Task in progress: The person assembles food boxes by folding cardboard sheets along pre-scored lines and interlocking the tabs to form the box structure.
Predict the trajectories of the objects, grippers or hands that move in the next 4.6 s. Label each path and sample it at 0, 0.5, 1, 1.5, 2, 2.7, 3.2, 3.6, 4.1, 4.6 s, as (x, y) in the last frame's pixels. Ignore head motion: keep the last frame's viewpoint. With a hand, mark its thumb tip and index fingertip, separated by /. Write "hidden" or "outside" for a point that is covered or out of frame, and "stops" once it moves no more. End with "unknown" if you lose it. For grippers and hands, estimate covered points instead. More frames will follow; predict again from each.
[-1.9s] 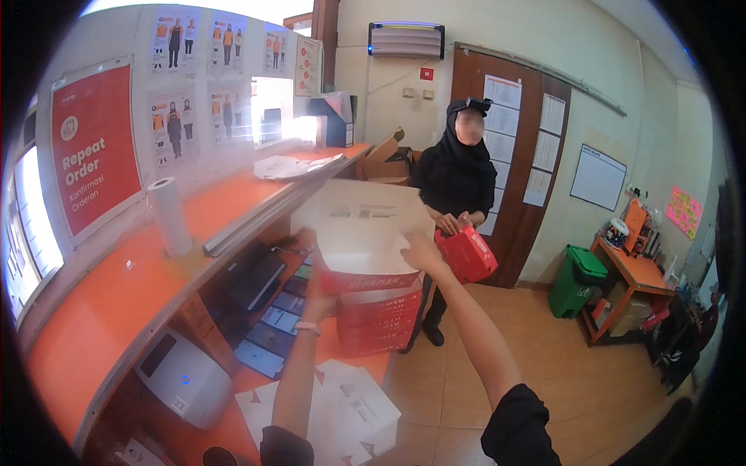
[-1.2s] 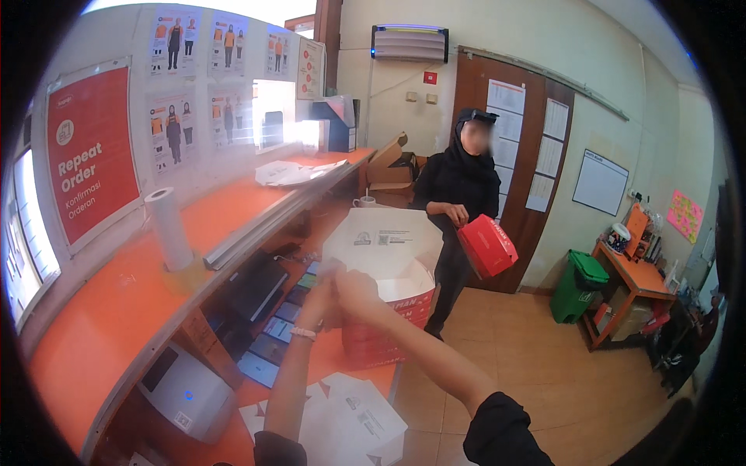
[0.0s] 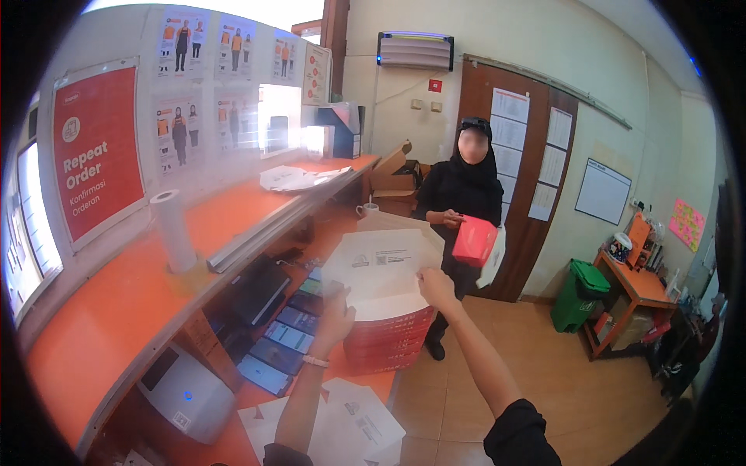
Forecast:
red and white cardboard food box: (338, 429) (338, 429) (338, 429) (324, 451) (327, 450) outside outside outside outside outside
left hand: (349, 305)/(342, 284) (356, 315)/(340, 290) outside/(339, 447) outside/(337, 459) (314, 453)/(309, 451) outside outside outside outside outside/(325, 460)
right hand: (421, 278)/(421, 278) (420, 276)/(423, 276) (426, 377)/(427, 376) (399, 443)/(398, 439) outside outside/(372, 454) outside (400, 459)/(398, 455) outside (476, 454)/(465, 441)

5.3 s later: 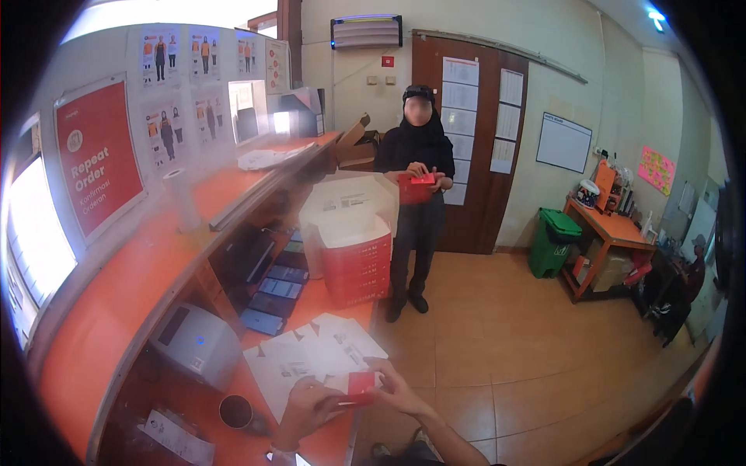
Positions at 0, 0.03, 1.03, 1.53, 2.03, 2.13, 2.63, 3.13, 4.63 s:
red and white cardboard food box: (344, 370) (345, 371) (346, 372) (361, 367) (391, 353) (394, 352) (401, 347) (427, 336) (344, 204)
left hand: (333, 398)/(334, 393) (331, 395)/(332, 389) (343, 386)/(335, 376) (362, 381)/(353, 372) (383, 378)/(385, 364) (385, 379)/(389, 364) (393, 375)/(391, 369) (390, 353)/(392, 340) (333, 249)/(321, 228)
right hand: (371, 385)/(369, 372) (374, 386)/(372, 374) (380, 372)/(380, 372) (410, 361)/(410, 367) (401, 375)/(404, 379) (404, 373)/(406, 377) (404, 379)/(407, 380) (451, 321)/(452, 310) (328, 237)/(326, 219)

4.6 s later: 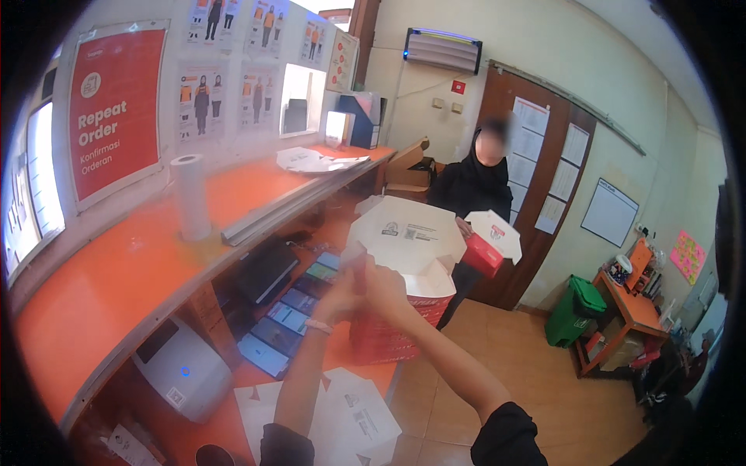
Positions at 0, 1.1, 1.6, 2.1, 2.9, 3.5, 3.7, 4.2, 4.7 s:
red and white cardboard food box: (404, 256) (396, 264) (402, 271) (410, 273) stops
red and white cardboard food box: (329, 422) (329, 422) (329, 422) (329, 422) (319, 437) (320, 459) (321, 458) outside outside
left hand: (370, 297)/(361, 268) (365, 279)/(353, 270) (365, 287)/(358, 267) outside/(348, 430) (303, 463)/(308, 445) (317, 459)/(317, 452) (314, 454)/(314, 447) outside/(315, 465) outside
right hand: (369, 283)/(372, 260) (409, 258)/(415, 253) (441, 269)/(436, 267) (453, 333)/(447, 334) outside outside outside (360, 463)/(365, 444) outside/(333, 461)

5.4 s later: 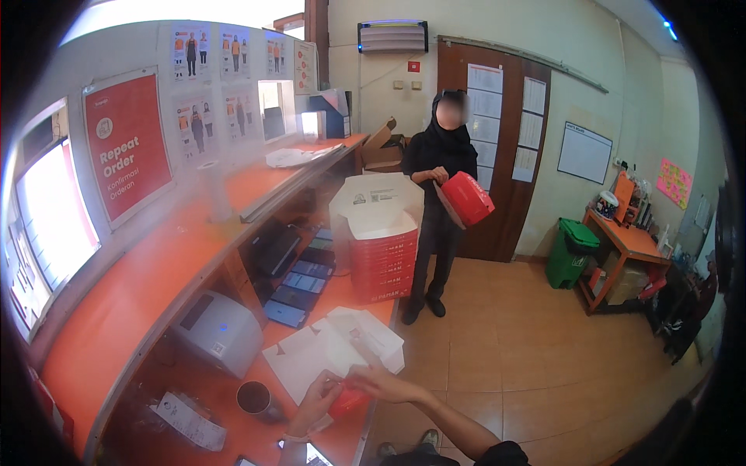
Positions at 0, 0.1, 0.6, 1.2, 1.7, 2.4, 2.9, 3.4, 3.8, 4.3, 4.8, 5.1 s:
red and white cardboard food box: (352, 375) (348, 372) (376, 347) (381, 337) (355, 361) (355, 362) (370, 350) (415, 329) (423, 275) (376, 199) stops
left hand: (341, 387)/(342, 374) (339, 386)/(337, 373) (357, 377)/(351, 375) (321, 358)/(315, 346) (352, 394)/(353, 390) (352, 369)/(349, 353) (352, 371)/(341, 363) (406, 371)/(400, 359) (389, 299)/(384, 280) (351, 231)/(340, 217) (351, 238)/(343, 226) (352, 234)/(340, 224)
right hand: (354, 388)/(348, 379) (357, 393)/(349, 385) (402, 356)/(399, 345) (443, 337)/(432, 331) (379, 371)/(371, 365) (368, 373)/(368, 366) (413, 360)/(417, 367) (414, 367)/(420, 370) (452, 273)/(450, 260) (407, 212)/(401, 204) (349, 220)/(357, 208) (348, 222)/(350, 213)

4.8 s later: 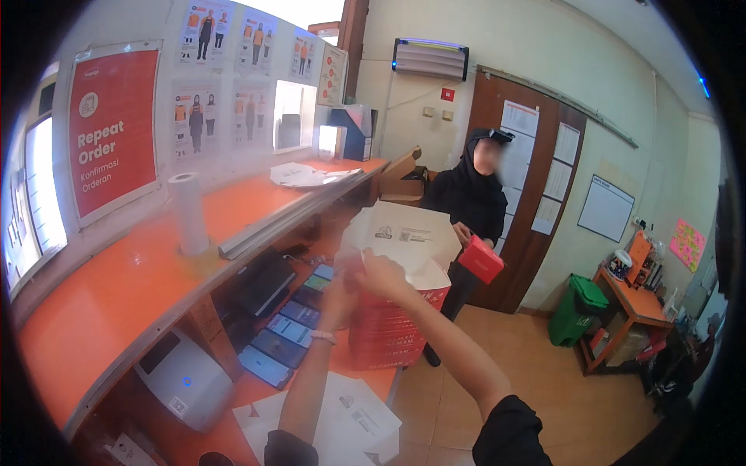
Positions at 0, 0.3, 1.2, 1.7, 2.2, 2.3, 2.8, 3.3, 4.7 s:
red and white cardboard food box: (333, 423) (333, 423) (333, 423) (333, 423) (333, 423) (333, 423) (317, 439) outside outside
left hand: (357, 290)/(349, 274) (358, 287)/(346, 271) (360, 281)/(349, 271) (365, 292)/(357, 273) (358, 451)/(345, 419) outside/(340, 444) outside/(311, 459) (306, 459)/(303, 455) outside
right hand: (358, 273)/(371, 258) (356, 275)/(361, 263) (412, 261)/(416, 256) (435, 276)/(432, 271) (445, 299)/(442, 302) (442, 332)/(438, 336) outside/(390, 462) outside/(370, 446) (397, 458)/(398, 452)

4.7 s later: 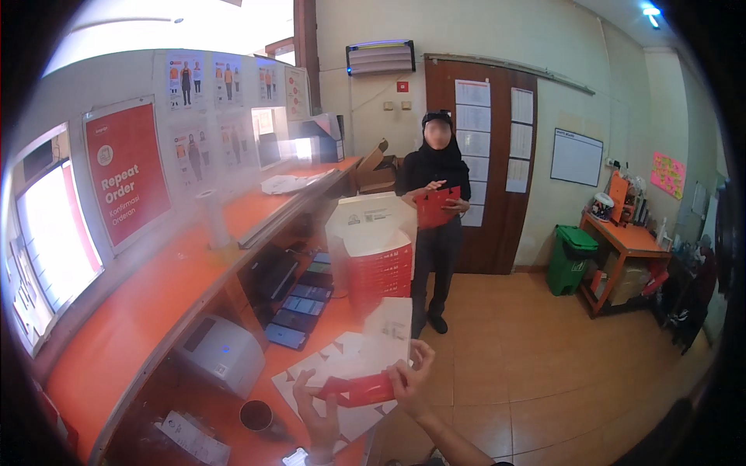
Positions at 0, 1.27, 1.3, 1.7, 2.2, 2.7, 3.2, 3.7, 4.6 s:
red and white cardboard food box: (367, 363) (387, 371) (383, 372) (377, 374) (375, 370) (403, 361) (417, 283) (370, 222) (369, 219)
left hand: (337, 398)/(331, 394) (359, 388)/(358, 377) (359, 388)/(359, 378) (362, 386)/(359, 372) (367, 388)/(354, 377) (406, 388)/(399, 370) (384, 301)/(377, 289) (351, 253)/(339, 238) (353, 257)/(347, 243)
right hand: (392, 367)/(393, 364) (417, 385)/(413, 380) (403, 388)/(403, 381) (382, 395)/(380, 383) (407, 376)/(410, 382) (424, 375)/(427, 382) (445, 280)/(447, 264) (405, 232)/(402, 219) (350, 244)/(349, 235)

